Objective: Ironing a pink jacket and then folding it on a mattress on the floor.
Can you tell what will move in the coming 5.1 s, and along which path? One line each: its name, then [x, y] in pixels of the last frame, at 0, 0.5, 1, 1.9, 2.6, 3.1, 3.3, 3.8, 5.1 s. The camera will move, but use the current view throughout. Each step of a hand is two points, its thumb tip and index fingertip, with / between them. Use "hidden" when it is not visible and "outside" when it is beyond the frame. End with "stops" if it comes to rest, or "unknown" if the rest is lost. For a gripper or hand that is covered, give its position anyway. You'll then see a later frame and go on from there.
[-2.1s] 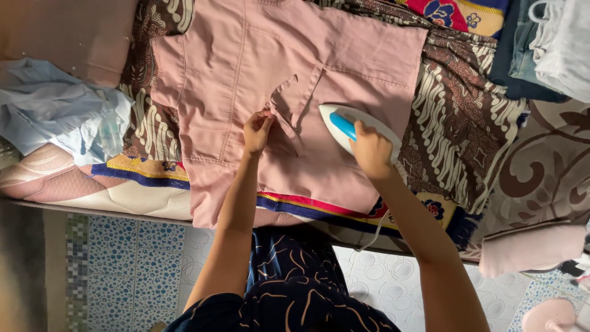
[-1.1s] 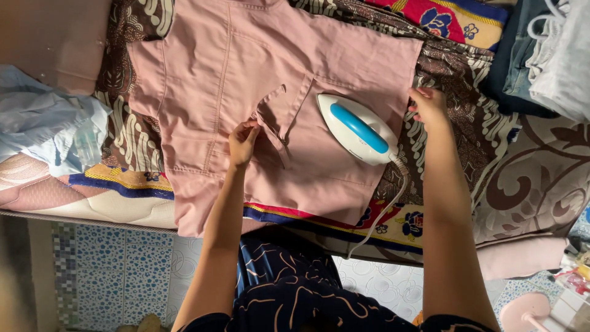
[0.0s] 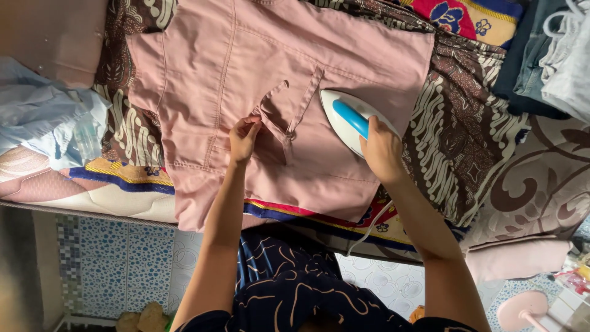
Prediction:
white and blue iron: [358, 124] [400, 110] [375, 101] [382, 111] [370, 107] [377, 108] [344, 103] [417, 142] [332, 120]
right hand: [361, 131]/[371, 122] [415, 117]/[424, 103] [393, 106]/[396, 91] [397, 117]/[403, 100] [389, 113]/[392, 97] [392, 119]/[397, 102] [347, 109]/[367, 97] [426, 140]/[437, 148] [335, 121]/[356, 115]

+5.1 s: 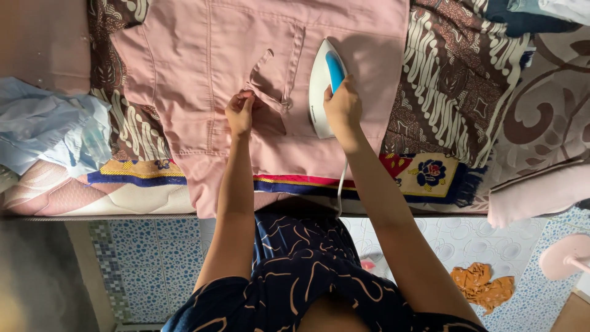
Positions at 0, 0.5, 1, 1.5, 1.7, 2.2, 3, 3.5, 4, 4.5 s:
white and blue iron: [330, 88] [337, 95] [391, 85] [400, 102] [403, 96] [406, 96] [408, 91] [410, 86] [412, 79] [413, 71]
left hand: [251, 94]/[253, 91] [300, 85]/[295, 66] [309, 85]/[302, 61] stops
right hand: [331, 85]/[352, 74] [331, 98]/[352, 86] [396, 83]/[415, 83] [405, 98]/[419, 103] [409, 91]/[423, 96] [410, 91]/[423, 98] [413, 87]/[424, 93] [415, 82]/[426, 89] [419, 75]/[430, 82] [424, 63]/[436, 70]

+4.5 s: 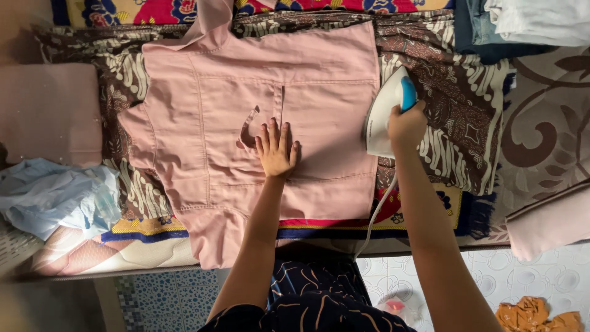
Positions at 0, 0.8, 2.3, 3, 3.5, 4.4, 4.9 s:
white and blue iron: [391, 113] [330, 135] [331, 113] [311, 120] [305, 113] [313, 147] [317, 120]
pink jacket: [249, 130] [261, 132] [271, 133] [270, 130] [271, 132] [264, 136] [267, 128]
left hand: [296, 141]/[285, 121] [293, 138]/[289, 137] [287, 145]/[289, 142] [280, 141]/[281, 143] [284, 145]/[286, 145] [291, 165]/[284, 161] [287, 161]/[274, 152]
right hand: [398, 105]/[412, 109] [325, 146]/[325, 129] [332, 113]/[338, 103] [310, 122]/[319, 109] [302, 113]/[314, 95] [315, 146]/[320, 130] [317, 121]/[330, 106]

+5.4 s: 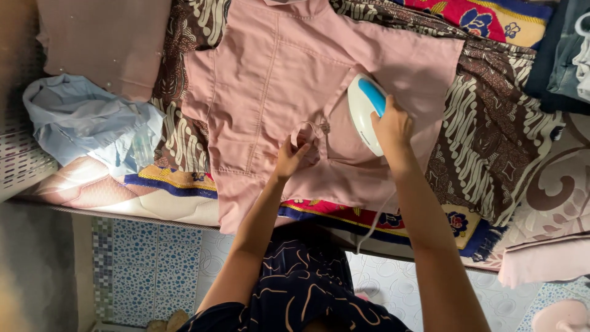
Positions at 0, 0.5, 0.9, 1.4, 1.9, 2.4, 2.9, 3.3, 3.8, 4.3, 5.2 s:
white and blue iron: [370, 111] [385, 110] [371, 106] [404, 116] [376, 111] [439, 121] [398, 121] [378, 115] [378, 115] [378, 115] [369, 113]
pink jacket: [309, 113] [308, 114] [298, 112] [299, 113] [296, 112] [296, 113] [292, 112] [294, 102] [300, 70] [303, 62] [288, 92]
left hand: [309, 145]/[303, 138] [306, 146]/[303, 139] [299, 146]/[297, 139] [297, 145]/[294, 139] [296, 146]/[295, 140] [296, 145]/[295, 140] [294, 136]/[293, 134] [287, 108]/[281, 107] [462, 6]/outside outside [370, 23]/[376, 10]
right hand: [374, 112]/[390, 93] [392, 112]/[401, 95] [379, 109]/[385, 94] [417, 121]/[423, 103] [388, 120]/[385, 101] [460, 134]/[465, 119] [428, 130]/[426, 115] [408, 110]/[418, 99] [455, 63]/[461, 60] [471, 56]/[477, 52] [389, 128]/[395, 102]

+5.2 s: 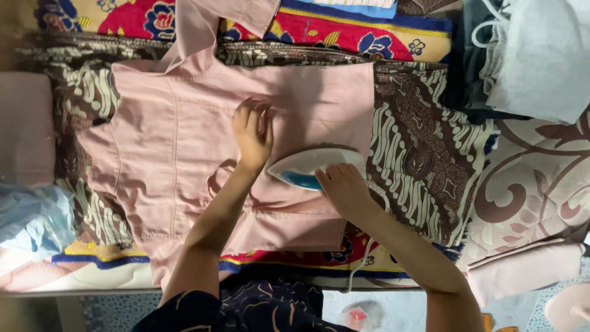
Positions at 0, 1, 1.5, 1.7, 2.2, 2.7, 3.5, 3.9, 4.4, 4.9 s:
white and blue iron: [317, 171] [315, 149] [336, 159] [297, 158] [350, 155] [329, 160] [398, 194] [373, 194] [334, 183] [349, 196]
pink jacket: [225, 157] [225, 157] [225, 157] [225, 157] [225, 157] [225, 157] [226, 190] [211, 206] [216, 198] [216, 198]
left hand: [268, 114]/[268, 104] [246, 197]/[243, 187] [249, 206]/[250, 196] [250, 205]/[251, 194] [282, 211]/[275, 192] [275, 208]/[269, 193] [343, 246]/[343, 238] [332, 246]/[333, 243] [292, 211]/[282, 188] [284, 209]/[274, 181]
right hand: [321, 198]/[316, 174] [321, 152]/[319, 138] [342, 169]/[340, 152] [298, 163]/[295, 152] [361, 162]/[357, 144] [338, 164]/[336, 148] [410, 208]/[420, 214] [379, 196]/[385, 194] [335, 174]/[349, 174] [352, 185]/[368, 184]

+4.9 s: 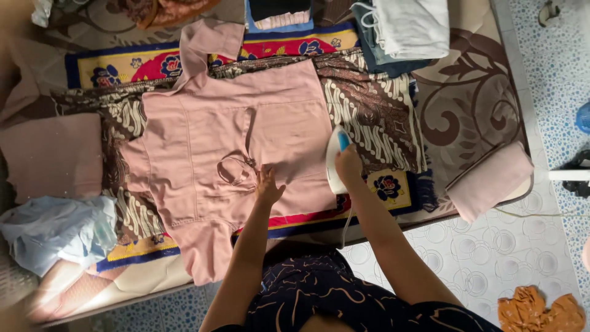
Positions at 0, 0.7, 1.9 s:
white and blue iron: [338, 159] [376, 108] [354, 120]
right hand: [339, 150]/[352, 146] [372, 125]/[377, 129] [381, 112]/[408, 110]

